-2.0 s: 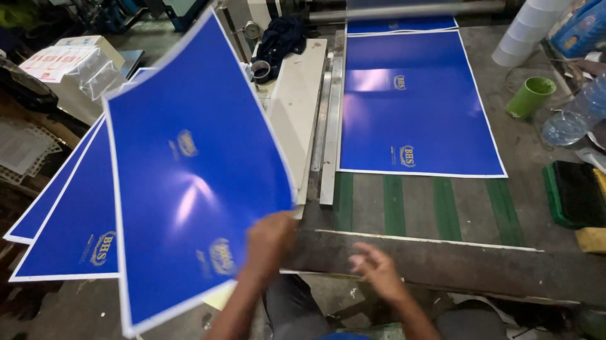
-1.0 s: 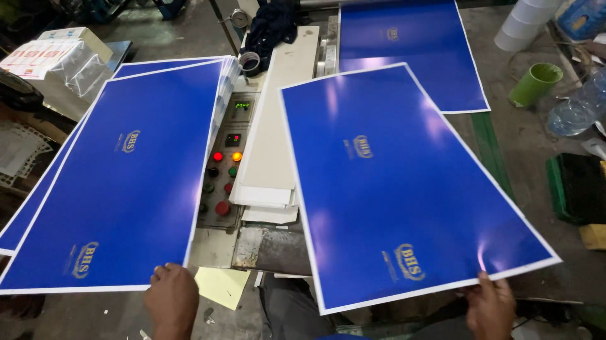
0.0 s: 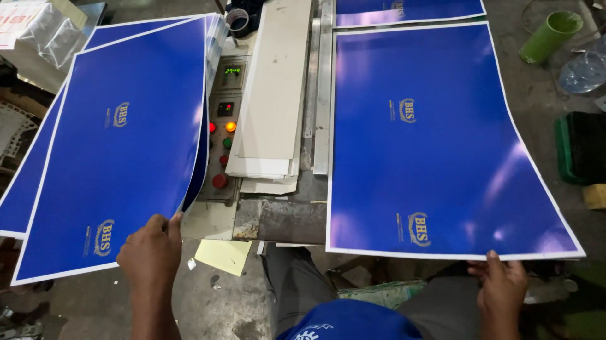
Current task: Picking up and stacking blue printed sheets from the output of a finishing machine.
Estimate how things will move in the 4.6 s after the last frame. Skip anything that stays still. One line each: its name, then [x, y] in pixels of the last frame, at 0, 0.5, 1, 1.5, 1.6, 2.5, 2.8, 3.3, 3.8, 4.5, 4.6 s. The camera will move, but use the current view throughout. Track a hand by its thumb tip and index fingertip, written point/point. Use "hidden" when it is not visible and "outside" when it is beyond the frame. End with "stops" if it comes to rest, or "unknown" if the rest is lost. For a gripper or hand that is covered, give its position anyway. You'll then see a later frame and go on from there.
blue printed sheet: [436, 146] [427, 104] [376, 34] stops
blue printed sheet: [118, 146] [109, 149] [182, 207] [247, 192] [275, 184] [412, 166] [418, 173] [397, 169] [313, 34] stops
blue printed sheet: hidden [61, 198] [61, 198] [61, 198] [61, 198] [122, 167] [153, 168] [153, 171] [153, 186] [272, 193] [295, 181]
left hand: [176, 219]/[165, 234] [85, 217]/[90, 223] [343, 206]/[339, 204] [315, 211]/[307, 198] [282, 205]/[275, 195] [219, 211]/[217, 211] [259, 208]/[255, 209] [265, 208]/[260, 208] [268, 206]/[264, 202] [332, 216]/[328, 203] [255, 204]/[259, 201]
right hand: [491, 252]/[492, 245] [482, 211]/[491, 203] [358, 242]/[357, 221] [387, 239]/[382, 237] [397, 239]/[393, 237] [534, 262]/[535, 247] [539, 276]/[538, 265] [504, 251]/[504, 245] [490, 228]/[491, 218] [391, 240]/[387, 237] [406, 239]/[402, 234]

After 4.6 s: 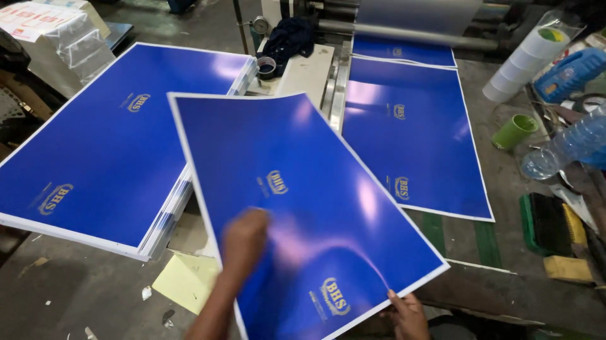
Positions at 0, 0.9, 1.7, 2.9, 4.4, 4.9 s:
blue printed sheet: [298, 212] [418, 224] [432, 233] [405, 95] stops
blue printed sheet: [114, 142] [111, 130] [210, 158] [221, 189] [408, 226] [428, 224]
blue printed sheet: hidden hidden [82, 150] [82, 150] [119, 132] [145, 124]
left hand: [260, 225]/[264, 223] [116, 219]/[115, 226] [271, 233]/[262, 237] [325, 255]/[323, 249] [118, 226]/[110, 231] [87, 210]/[71, 211]
right hand: [390, 292]/[387, 287] [498, 320]/[504, 304] outside/[505, 338] [387, 286]/[388, 276] [487, 328]/[487, 314] outside/[499, 335]

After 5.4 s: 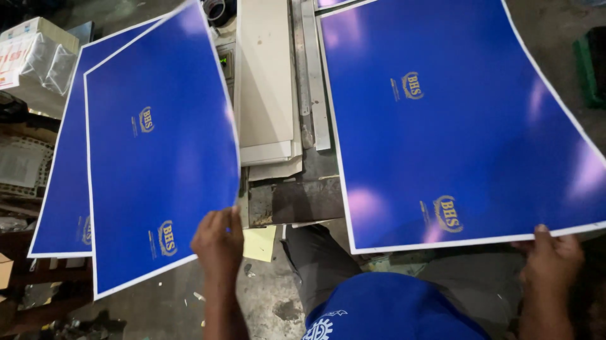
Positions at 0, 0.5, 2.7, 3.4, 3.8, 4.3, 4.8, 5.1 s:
blue printed sheet: [445, 123] [436, 88] outside outside hidden hidden hidden hidden
blue printed sheet: [156, 156] [176, 163] hidden [444, 129] [437, 97] outside stops
blue printed sheet: [66, 170] [66, 170] [82, 149] [96, 141] [127, 148] [150, 169] [215, 185] [269, 165]
left hand: [234, 208]/[234, 213] [281, 196]/[278, 197] [157, 233]/[162, 237] [111, 231]/[105, 241] [193, 206]/[191, 218] [291, 208]/[289, 202] [383, 206]/[376, 196] [257, 194]/[254, 190]
right hand: [539, 228]/[540, 222] [512, 169]/[511, 164] unknown

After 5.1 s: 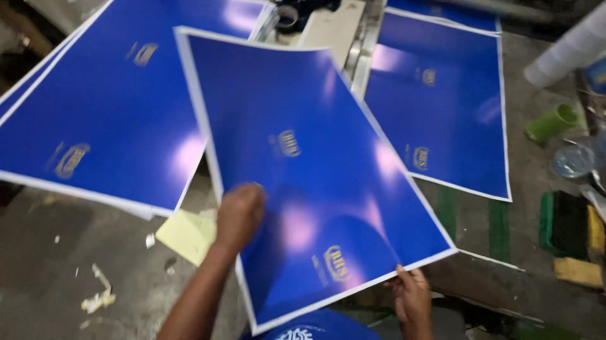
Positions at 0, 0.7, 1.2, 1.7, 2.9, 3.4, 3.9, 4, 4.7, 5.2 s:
blue printed sheet: [308, 179] [351, 185] [418, 211] [447, 221] [421, 25] stops
blue printed sheet: [114, 104] [77, 108] [105, 97] [130, 119] [126, 166] [220, 175] [319, 184] [343, 183] [437, 212] [442, 207]
blue printed sheet: hidden hidden hidden outside outside outside outside outside [64, 106] [133, 111]
left hand: [260, 201]/[259, 195] [163, 197]/[129, 183] [137, 178]/[121, 188] [168, 190]/[158, 203] [271, 223]/[277, 213] [357, 257]/[359, 243] [249, 210]/[242, 194] [233, 214]/[214, 188] [186, 202]/[169, 212] [161, 198]/[139, 211]
right hand: [401, 267]/[398, 264] [471, 291]/[478, 280] [492, 322]/[497, 310] [497, 336]/[501, 329] [443, 236]/[436, 230] [338, 271]/[336, 262] [397, 276]/[395, 268] [412, 279]/[413, 272] [499, 310]/[511, 295] [483, 333]/[489, 324]

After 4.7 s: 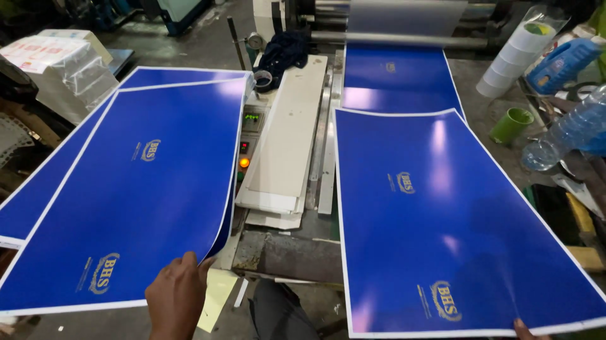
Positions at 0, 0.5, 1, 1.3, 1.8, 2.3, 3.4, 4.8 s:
blue printed sheet: [440, 222] [446, 212] [433, 185] [424, 161] stops
blue printed sheet: [137, 189] [169, 183] [154, 184] [136, 145] [215, 228] [267, 202] [438, 224] [417, 161]
blue printed sheet: hidden hidden [197, 246] [197, 246] [197, 246] [197, 246] [146, 182] [183, 184]
left hand: [206, 259]/[191, 272] [182, 259]/[162, 276] [159, 261]/[152, 272] [73, 267]/[72, 276] [336, 253]/[329, 258] [339, 277]/[330, 253] [174, 244]/[165, 256] [271, 245]/[267, 241]
right hand: [523, 309]/[530, 291] [515, 335]/[518, 324] [465, 269]/[463, 264] [460, 269]/[455, 260] [352, 301]/[346, 284] [369, 274]/[368, 263] [553, 336]/[558, 322] [438, 278]/[435, 270]

